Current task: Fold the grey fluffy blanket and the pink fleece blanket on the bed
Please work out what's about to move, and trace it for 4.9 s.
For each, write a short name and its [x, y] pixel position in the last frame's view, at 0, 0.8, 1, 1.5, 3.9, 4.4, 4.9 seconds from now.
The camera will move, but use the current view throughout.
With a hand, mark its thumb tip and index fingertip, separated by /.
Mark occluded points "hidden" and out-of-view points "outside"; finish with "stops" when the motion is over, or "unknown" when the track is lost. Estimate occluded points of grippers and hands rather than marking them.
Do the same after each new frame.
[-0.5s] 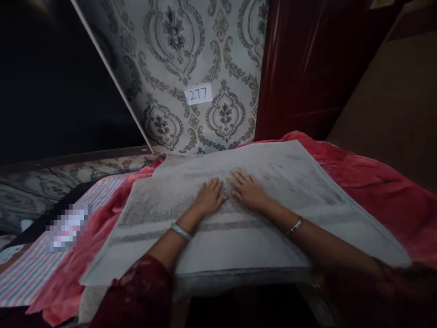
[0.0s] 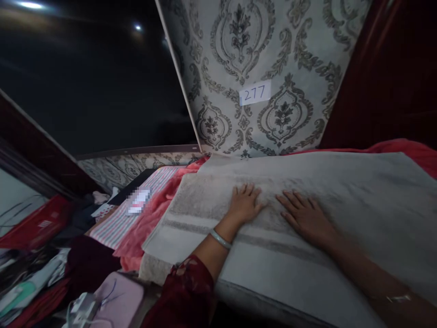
grey fluffy blanket with pale stripes: [273, 228] [263, 225] [269, 221] [265, 214] hidden [281, 228] [283, 227]
left hand: [265, 202]/[259, 189] [219, 180]/[213, 174] [261, 192]/[259, 180] [259, 191]/[257, 179] unknown
right hand: [282, 211]/[276, 197] [280, 208]/[273, 194] [279, 206]/[274, 191] [399, 181]/[392, 178] unknown

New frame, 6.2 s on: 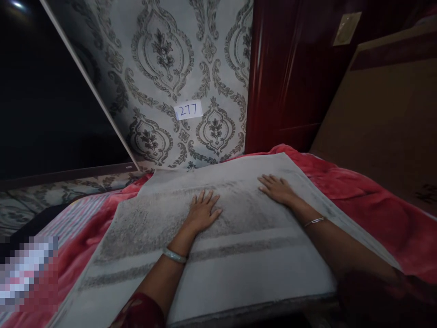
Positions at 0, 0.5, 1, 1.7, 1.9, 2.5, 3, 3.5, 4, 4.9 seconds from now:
left hand: [220, 210]/[218, 196] [182, 204]/[177, 194] [161, 206]/[150, 198] [204, 248]/[202, 225] [196, 254]/[195, 230] [115, 271]/[107, 257] [218, 269]/[220, 252] [134, 275]/[135, 265] [135, 262]/[132, 254] [219, 234]/[216, 212]
right hand: [259, 188]/[256, 179] [278, 183]/[278, 177] [278, 183]/[280, 177] [247, 223]/[241, 207] [265, 226]/[258, 209] [322, 230]/[316, 209] [236, 256]/[225, 246] [308, 240]/[298, 234] [306, 230]/[296, 226] [247, 208]/[243, 196]

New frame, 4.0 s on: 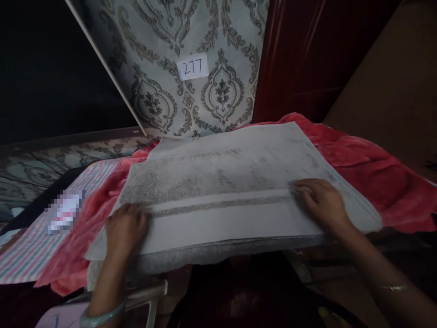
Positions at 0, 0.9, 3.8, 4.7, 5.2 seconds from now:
left hand: [148, 208]/[146, 204] [220, 192]/[218, 175] [127, 189]/[126, 188] [120, 195]/[131, 182] [219, 166]/[216, 149]
right hand: [299, 188]/[290, 186] [247, 172]/[244, 162] unknown

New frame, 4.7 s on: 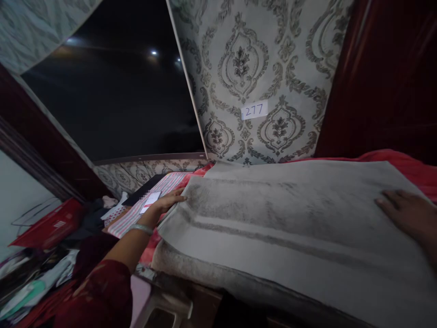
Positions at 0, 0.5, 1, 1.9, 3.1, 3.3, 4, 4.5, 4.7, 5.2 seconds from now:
grey fluffy blanket with pale stripes: [266, 223] [278, 225] [274, 225] [269, 228] [273, 224] [272, 222] [276, 227] [275, 228] [273, 220] [257, 224]
left hand: [189, 199]/[194, 191] [272, 196]/[270, 178] [237, 188]/[236, 183] [236, 190]/[234, 184] [237, 193]/[240, 188] [237, 193]/[239, 189] [235, 231]/[231, 216] [238, 234]/[233, 216] [238, 233]/[233, 214] [197, 221]/[196, 213]

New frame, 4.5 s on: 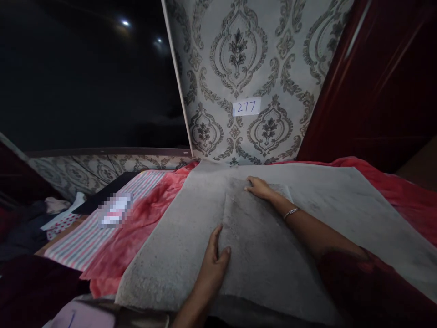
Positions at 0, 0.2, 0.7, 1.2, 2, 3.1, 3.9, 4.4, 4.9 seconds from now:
grey fluffy blanket with pale stripes: [266, 235] [266, 227] [248, 233] [251, 232] [256, 228] [251, 229] [255, 231] [267, 229] [261, 229]
left hand: [231, 248]/[223, 225] [232, 249]/[224, 223] [180, 237]/[178, 223] [177, 236]/[178, 224] [248, 193]/[241, 185] [241, 191]/[241, 186] [252, 196]/[249, 184] unknown
right hand: [245, 188]/[246, 184] [249, 179]/[249, 175] [213, 184]/[212, 178] [242, 190]/[243, 179] [285, 217]/[276, 213] [283, 217]/[274, 213] [285, 216]/[275, 211] [252, 258]/[249, 238] [256, 262]/[254, 227]

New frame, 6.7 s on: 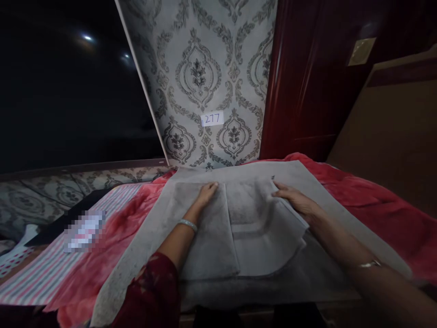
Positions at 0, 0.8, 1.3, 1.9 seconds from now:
grey fluffy blanket with pale stripes: [231, 223] [213, 229] [207, 223] [209, 226]
left hand: [217, 184]/[221, 185] [195, 192]/[197, 191] [189, 200]/[188, 196] [181, 224]/[182, 208]
right hand: [271, 194]/[259, 184] [235, 200]/[231, 200] [241, 207]/[238, 205] [240, 210]/[235, 206]

